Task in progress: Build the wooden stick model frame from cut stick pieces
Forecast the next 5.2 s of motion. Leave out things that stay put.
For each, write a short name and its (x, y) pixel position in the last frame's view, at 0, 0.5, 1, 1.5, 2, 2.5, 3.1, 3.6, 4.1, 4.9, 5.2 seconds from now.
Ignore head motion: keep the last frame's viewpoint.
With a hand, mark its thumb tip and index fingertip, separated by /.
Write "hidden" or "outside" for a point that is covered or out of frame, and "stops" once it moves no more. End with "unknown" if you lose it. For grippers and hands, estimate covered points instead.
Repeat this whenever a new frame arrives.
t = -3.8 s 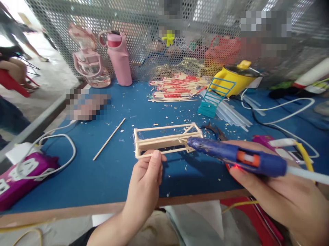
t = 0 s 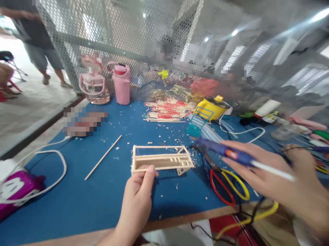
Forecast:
wooden stick model frame: (162, 161) (162, 161) (163, 161) (163, 161) (163, 161) (163, 161) (162, 159) (160, 177) (167, 177) (159, 161) (163, 170)
blue hot glue gun: (226, 152) (194, 132) (194, 132) (181, 126) (186, 126) stops
short cut wooden stick piece: hidden hidden hidden hidden (166, 196) (181, 207) (199, 182) (208, 169) (179, 151) (179, 145) (171, 145)
right hand: (228, 156)/(219, 143) (204, 136)/(198, 125) (204, 134)/(196, 121) (196, 128)/(182, 120) (196, 131)/(190, 126) (177, 212)/(174, 213) (200, 184)/(193, 179) (207, 172)/(203, 165) (180, 154)/(179, 155) (177, 144)/(174, 143) (170, 149)/(168, 142)

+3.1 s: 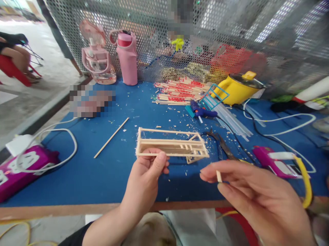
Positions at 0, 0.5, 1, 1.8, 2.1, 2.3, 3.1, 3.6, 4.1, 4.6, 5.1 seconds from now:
wooden stick model frame: (172, 145) (169, 164) (177, 164) (168, 146) (172, 157) (172, 160) (170, 160) (170, 161) (174, 154) stops
short cut wooden stick piece: (219, 176) (232, 161) (195, 137) (194, 130) (184, 129) (179, 134) (172, 137) (172, 138) hidden hidden hidden
left hand: (166, 150)/(165, 156) (165, 133)/(163, 147) (184, 128)/(182, 143) (162, 142)/(172, 131) (169, 151)/(170, 132) (169, 153)/(173, 137) (168, 153)/(170, 137) (168, 154)/(171, 139) (167, 149)/(168, 136) (178, 135)/(172, 128) (177, 137)/(172, 126)
right hand: (220, 178)/(211, 172) (230, 164)/(225, 156) (195, 141)/(194, 142) (192, 128)/(188, 127) (183, 134)/(180, 126) (179, 135)/(178, 134) (172, 137)/(183, 134) (172, 139)/(181, 134) (188, 123)/(195, 120) (191, 176)/(197, 181) (159, 189)/(166, 175)

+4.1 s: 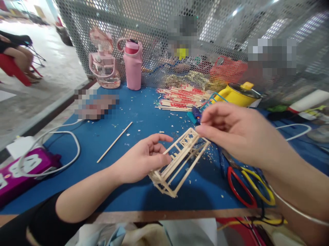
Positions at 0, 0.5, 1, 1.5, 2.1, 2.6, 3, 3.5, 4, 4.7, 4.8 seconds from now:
wooden stick model frame: (179, 161) (180, 162) (182, 161) (181, 160) (183, 160) (188, 166) (185, 166) (183, 162) (181, 161) (190, 154) (190, 154)
left hand: (174, 156)/(174, 142) (185, 142)/(178, 134) (183, 143)/(177, 133) (181, 146)/(176, 132) (165, 131)/(166, 128) (186, 159)/(182, 151) (189, 159)/(188, 155) (181, 149)/(179, 150) (185, 146)/(178, 132) (180, 147)/(182, 146) (180, 146)/(182, 147)
right hand: (196, 131)/(203, 128) (199, 185)/(204, 189) (166, 197)/(172, 183) (166, 196)/(174, 183) (177, 185)/(180, 179) (199, 153)/(193, 155) (186, 148)/(186, 157) (201, 144)/(196, 145) (199, 144)/(205, 146) (189, 139)/(179, 139) (190, 145)/(180, 148)

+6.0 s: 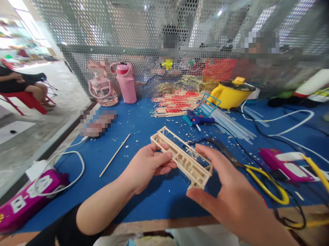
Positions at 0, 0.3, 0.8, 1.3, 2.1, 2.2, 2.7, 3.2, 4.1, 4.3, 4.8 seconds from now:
wooden stick model frame: (181, 157) (180, 156) (179, 155) (178, 153) (175, 152) (175, 150) (174, 153) (175, 153) (166, 139) (154, 130) (153, 131)
left hand: (173, 152)/(170, 148) (173, 151)/(170, 148) (177, 146)/(175, 150) (157, 133)/(166, 149) (177, 149)/(177, 156) (177, 149)/(177, 157) (171, 145)/(179, 152) (165, 141)/(170, 146) (149, 136)/(156, 138) (139, 131)/(147, 131) (142, 132)/(147, 131)
right hand: (191, 181)/(199, 144) (189, 175)/(195, 148) (188, 177)/(198, 148) (190, 171)/(197, 140) (180, 177)/(175, 150) (182, 178)/(180, 145) (179, 182)/(177, 148) (186, 169)/(190, 140) (207, 122)/(200, 113) (205, 126)/(197, 119) (219, 144)/(218, 139)

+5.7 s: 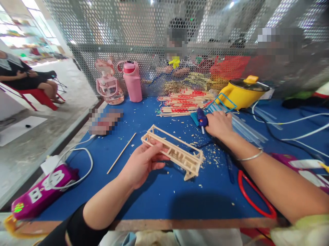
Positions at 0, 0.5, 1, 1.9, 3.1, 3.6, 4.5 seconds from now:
blue hot glue gun: (203, 119) (221, 115) (228, 146) (216, 147) (216, 153) (215, 154) (212, 125)
left hand: (162, 144)/(165, 145) (169, 148)/(166, 144) (163, 142)/(165, 143) stops
right hand: (206, 123)/(206, 119) (215, 124)/(214, 131) (224, 159)/(211, 149) (212, 158)/(201, 151) (212, 166)/(204, 163) (214, 167)/(202, 157) (224, 129)/(208, 118)

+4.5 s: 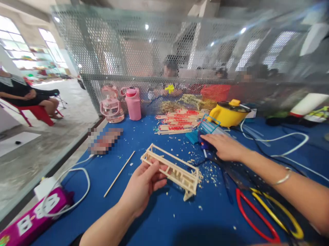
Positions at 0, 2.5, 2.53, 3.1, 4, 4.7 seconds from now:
wooden stick model frame: (170, 170) (160, 176) (162, 176) (153, 165) (156, 150) (157, 151)
blue hot glue gun: (206, 143) (212, 147) stops
left hand: (161, 162)/(161, 163) (135, 173)/(139, 175) (138, 174)/(140, 176) (130, 166)/(129, 166) (132, 149)/(134, 149) (135, 149)/(136, 150)
right hand: (217, 147)/(201, 137) (197, 221)/(197, 225) (197, 221)/(197, 225) (223, 199)/(216, 194) (214, 174)/(201, 171) (214, 174)/(202, 174)

